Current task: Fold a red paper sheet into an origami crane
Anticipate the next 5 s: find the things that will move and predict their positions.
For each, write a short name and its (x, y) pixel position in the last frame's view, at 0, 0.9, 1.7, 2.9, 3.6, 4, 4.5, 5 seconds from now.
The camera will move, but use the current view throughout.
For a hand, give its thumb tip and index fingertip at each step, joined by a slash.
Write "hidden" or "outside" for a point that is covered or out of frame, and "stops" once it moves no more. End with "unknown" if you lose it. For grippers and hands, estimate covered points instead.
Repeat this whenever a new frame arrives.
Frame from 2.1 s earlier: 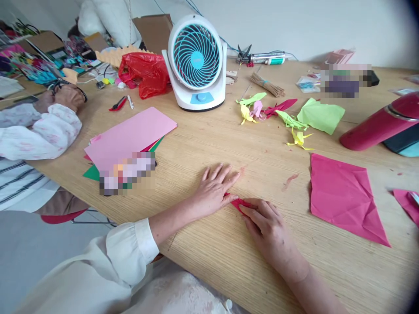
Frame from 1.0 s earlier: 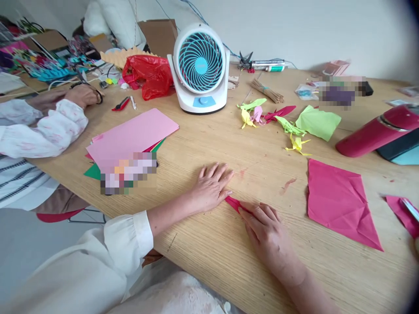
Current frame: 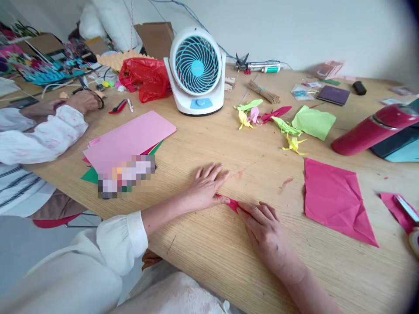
partly folded red origami paper: (234, 206) (248, 209) (245, 208) (245, 209) (249, 208) (246, 210) (251, 210) (258, 197)
left hand: (231, 199)/(231, 170) (231, 224)/(245, 210) (230, 229)/(242, 209) (230, 232)/(241, 210) (237, 213)/(240, 211) (239, 210)/(236, 205) (246, 207)/(255, 195) (262, 203)/(254, 205)
right hand: (248, 217)/(233, 205) (264, 218)/(254, 208) (255, 239)/(248, 222) (246, 221)/(243, 206) (248, 210)/(247, 204) (247, 212)/(247, 211) (249, 210)/(249, 217) (261, 203)/(257, 209)

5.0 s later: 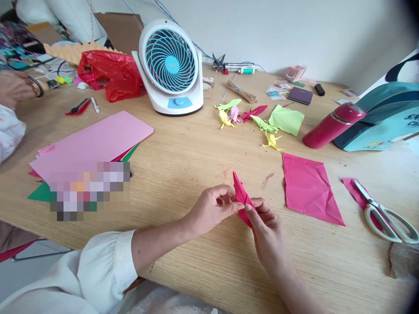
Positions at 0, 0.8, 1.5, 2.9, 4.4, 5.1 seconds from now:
partly folded red origami paper: (243, 200) (236, 203) (243, 209) (241, 220) (230, 199) (228, 206)
left hand: (246, 205)/(239, 208) (238, 208)/(233, 212) (241, 217)/(226, 223) (241, 226)/(227, 229) (238, 201)/(232, 206) (237, 210)/(227, 210)
right hand: (246, 205)/(243, 211) (231, 215)/(231, 224) (240, 210)/(238, 219) (252, 203)/(255, 211) (236, 209)/(235, 216) (233, 210)/(234, 220)

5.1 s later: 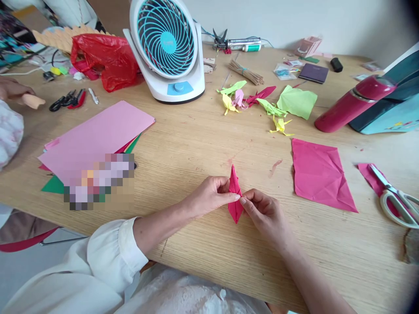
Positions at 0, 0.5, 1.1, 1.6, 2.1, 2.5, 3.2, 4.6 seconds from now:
partly folded red origami paper: (234, 194) (236, 195) (235, 195) (235, 195) (234, 194) (243, 197) stops
right hand: (240, 198)/(240, 207) (241, 197)/(242, 206) (240, 200)/(242, 207) (238, 201)/(241, 208) (230, 206)/(235, 213) (237, 201)/(244, 212) (235, 204)/(240, 212) (230, 208)/(241, 217)

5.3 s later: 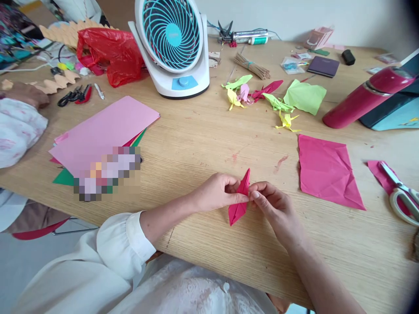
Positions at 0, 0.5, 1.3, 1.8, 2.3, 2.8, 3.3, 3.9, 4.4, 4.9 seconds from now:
partly folded red origami paper: (240, 198) (241, 201) (250, 197) (249, 197) (236, 204) (229, 205) (236, 202) (240, 203) (238, 202) (234, 202)
left hand: (253, 201)/(236, 200) (248, 201)/(231, 202) (251, 201)/(239, 205) (246, 200)/(241, 203) (235, 207)/(231, 211) (220, 192)/(219, 196) (229, 206)/(226, 208) (230, 205)/(237, 206) (230, 210)/(236, 204) (223, 211)/(230, 204)
right hand: (251, 191)/(248, 194) (243, 200)/(246, 198) (246, 195)/(250, 199) (247, 192)/(253, 198) (247, 217)/(234, 209) (240, 214)/(235, 210) (243, 216)/(235, 212) (243, 217)/(235, 213) (242, 215)/(236, 209) (238, 216)/(230, 216)

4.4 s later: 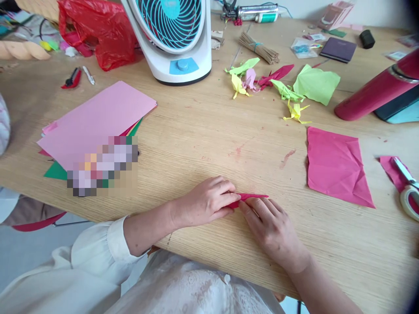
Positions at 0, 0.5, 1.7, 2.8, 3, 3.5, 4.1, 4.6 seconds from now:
partly folded red origami paper: (242, 199) (238, 199) (237, 197) (243, 212) (243, 214) (239, 212) (231, 212) (231, 211)
left hand: (233, 207)/(239, 201) (226, 208)/(234, 201) (231, 206)/(229, 204) (242, 205)/(239, 203) (239, 208)/(239, 207) (234, 217)/(234, 218) (217, 217)/(218, 217) (220, 219)/(222, 220)
right hand: (246, 213)/(239, 206) (242, 213)/(234, 213) (247, 201)/(240, 200) (251, 212)/(243, 209) (248, 217)/(243, 212) (251, 218)/(245, 219) (241, 221)/(235, 223) (241, 222)/(234, 222)

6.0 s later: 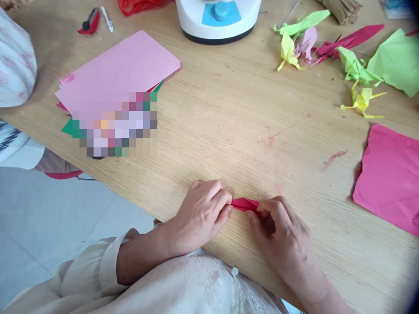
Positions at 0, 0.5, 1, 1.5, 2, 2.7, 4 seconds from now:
left hand: (228, 203)/(228, 208) (228, 202)/(227, 206) (227, 202)/(226, 206) (223, 201)/(224, 205) (219, 202)/(221, 204) (236, 202)/(240, 171) (242, 208)/(247, 168)
right hand: (254, 211)/(258, 215) (255, 211)/(254, 209) (252, 209)/(255, 208) (253, 209)/(252, 207) (253, 209)/(252, 207) (257, 210)/(251, 208) (267, 218)/(260, 213)

